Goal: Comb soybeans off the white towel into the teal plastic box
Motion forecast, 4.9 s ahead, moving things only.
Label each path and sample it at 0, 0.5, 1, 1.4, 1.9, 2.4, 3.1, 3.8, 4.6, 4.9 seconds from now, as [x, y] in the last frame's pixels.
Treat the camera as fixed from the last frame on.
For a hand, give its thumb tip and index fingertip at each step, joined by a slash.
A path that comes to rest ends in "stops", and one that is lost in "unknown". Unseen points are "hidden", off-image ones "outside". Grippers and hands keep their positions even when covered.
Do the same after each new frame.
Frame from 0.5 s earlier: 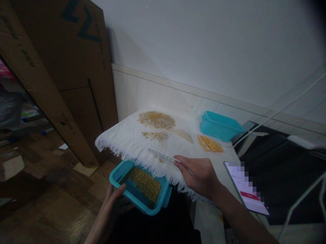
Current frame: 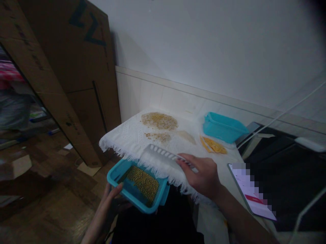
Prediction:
white slotted plastic comb: [164, 160] [165, 132] [159, 131] [161, 133] [167, 138] [170, 142] [168, 144] [166, 143] [161, 142] [163, 141]
left hand: [125, 180]/[119, 174] [122, 180]/[116, 173] [118, 179]/[113, 172] stops
right hand: [180, 160]/[175, 157] [172, 134]/[170, 130] [165, 129]/[163, 127] [167, 132]/[165, 129] [173, 136]/[171, 133] [176, 140]/[174, 138] [175, 143]/[173, 140] [173, 141]/[170, 138] [167, 140]/[165, 137] [169, 139]/[166, 136]

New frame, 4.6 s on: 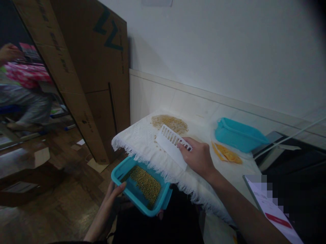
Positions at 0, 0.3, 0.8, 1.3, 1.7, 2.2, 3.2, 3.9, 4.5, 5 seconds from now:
teal plastic box with soybeans: [141, 186] [141, 185] [138, 182] [138, 181] [138, 182] [137, 181] [137, 181] [137, 181] [137, 181] [131, 175]
white slotted plastic comb: [173, 145] [175, 144] [169, 149] [158, 159] [170, 139] [168, 138] [164, 141] [172, 142] [166, 143] [155, 142]
left hand: [128, 179]/[123, 172] [128, 180]/[123, 173] [124, 179]/[119, 172] [124, 178]/[119, 172] [124, 178]/[119, 172] [123, 178]/[119, 172] [123, 178]/[119, 172] [122, 178]/[118, 172] [123, 178]/[118, 172] [118, 170]/[115, 167]
right hand: [179, 144]/[177, 140] [181, 143]/[178, 140] [179, 149]/[175, 145] [171, 162]/[166, 160] [177, 138]/[174, 136] [174, 136]/[172, 133] [170, 138]/[168, 135] [179, 140]/[176, 137] [172, 141]/[170, 139] [162, 144]/[159, 141]

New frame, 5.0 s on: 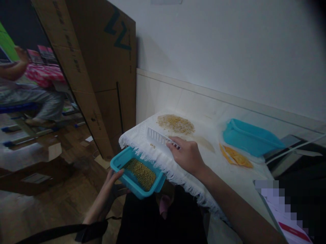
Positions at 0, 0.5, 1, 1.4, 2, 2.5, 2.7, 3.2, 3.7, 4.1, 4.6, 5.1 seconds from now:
white slotted plastic comb: [162, 141] [172, 136] [172, 134] [171, 134] [171, 133] [167, 134] [165, 133] [165, 139] [167, 139] [165, 140] [156, 142] [178, 134]
right hand: [169, 144]/[166, 141] [179, 138]/[176, 135] [179, 131]/[176, 129] [177, 130]/[175, 130] [177, 129]/[175, 131] [173, 130]/[171, 131] [171, 131]/[168, 130] [172, 137]/[169, 134] [174, 141]/[171, 138] [172, 144]/[168, 139] [165, 147]/[160, 145] [184, 130]/[182, 128]

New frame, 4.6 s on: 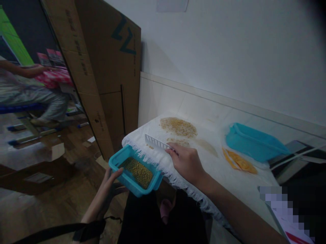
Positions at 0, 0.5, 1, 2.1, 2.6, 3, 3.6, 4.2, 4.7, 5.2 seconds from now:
teal plastic box with soybeans: [135, 171] [139, 175] [139, 176] [137, 175] [136, 173] [137, 172] [138, 175] [143, 182] [153, 190] [153, 189]
white slotted plastic comb: [159, 144] [181, 137] [181, 138] [169, 138] [162, 138] [156, 145] [152, 150] [189, 140] [190, 142] [189, 145]
left hand: [124, 167]/[120, 163] [127, 169]/[123, 165] [127, 171]/[123, 166] [126, 171]/[122, 165] [125, 168]/[121, 165] [124, 168]/[121, 164] [126, 170]/[122, 165] [132, 177]/[127, 172] [142, 180]/[136, 173] [142, 181]/[136, 174]
right hand: [169, 150]/[164, 148] [187, 133]/[185, 131] [187, 134]/[185, 134] [174, 135]/[171, 135] [168, 141]/[165, 137] [165, 148]/[161, 146] [170, 157]/[164, 151] [201, 142]/[197, 138] [199, 145]/[195, 141] [199, 145]/[196, 141]

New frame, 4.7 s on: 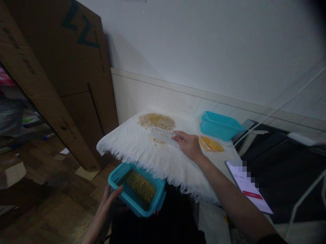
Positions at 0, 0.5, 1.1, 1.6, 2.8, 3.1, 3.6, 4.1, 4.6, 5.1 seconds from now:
teal plastic box with soybeans: [137, 189] [136, 189] [136, 189] [133, 187] [132, 185] [132, 183] [131, 181] [131, 184] [136, 188] [137, 188]
white slotted plastic comb: [166, 136] [165, 139] [165, 142] [165, 142] [157, 141] [152, 139] [143, 149] [168, 141] [169, 143] [167, 144]
left hand: [123, 183]/[118, 177] [123, 184]/[117, 178] [121, 184]/[115, 178] [119, 184]/[114, 178] [117, 182]/[113, 176] [117, 179]/[113, 175] [115, 177]/[111, 174] [117, 180]/[113, 176] [122, 181]/[118, 176] [123, 181]/[118, 176]
right hand: [174, 137]/[170, 134] [174, 137]/[171, 134] [172, 138]/[169, 133] [171, 139]/[169, 133] [163, 139]/[160, 132] [160, 143]/[155, 137] [156, 157]/[149, 151] [179, 143]/[174, 138] [178, 142]/[173, 138] [175, 144]/[171, 139]

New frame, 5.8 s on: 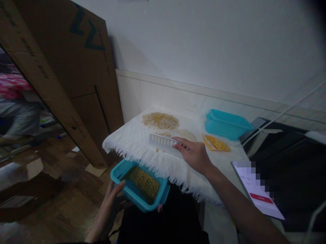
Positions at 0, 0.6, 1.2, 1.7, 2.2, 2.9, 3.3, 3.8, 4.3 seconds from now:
white slotted plastic comb: [167, 144] [163, 148] [155, 163] [169, 148] [180, 146] [196, 137] [191, 138] [191, 136] [187, 132]
right hand: [176, 145]/[171, 140] [174, 151]/[169, 146] [168, 169]/[161, 163] [177, 146]/[174, 141] [189, 141]/[187, 140] [204, 133]/[205, 132] [198, 133]/[197, 132] [199, 132]/[198, 132] [195, 129]/[194, 125]

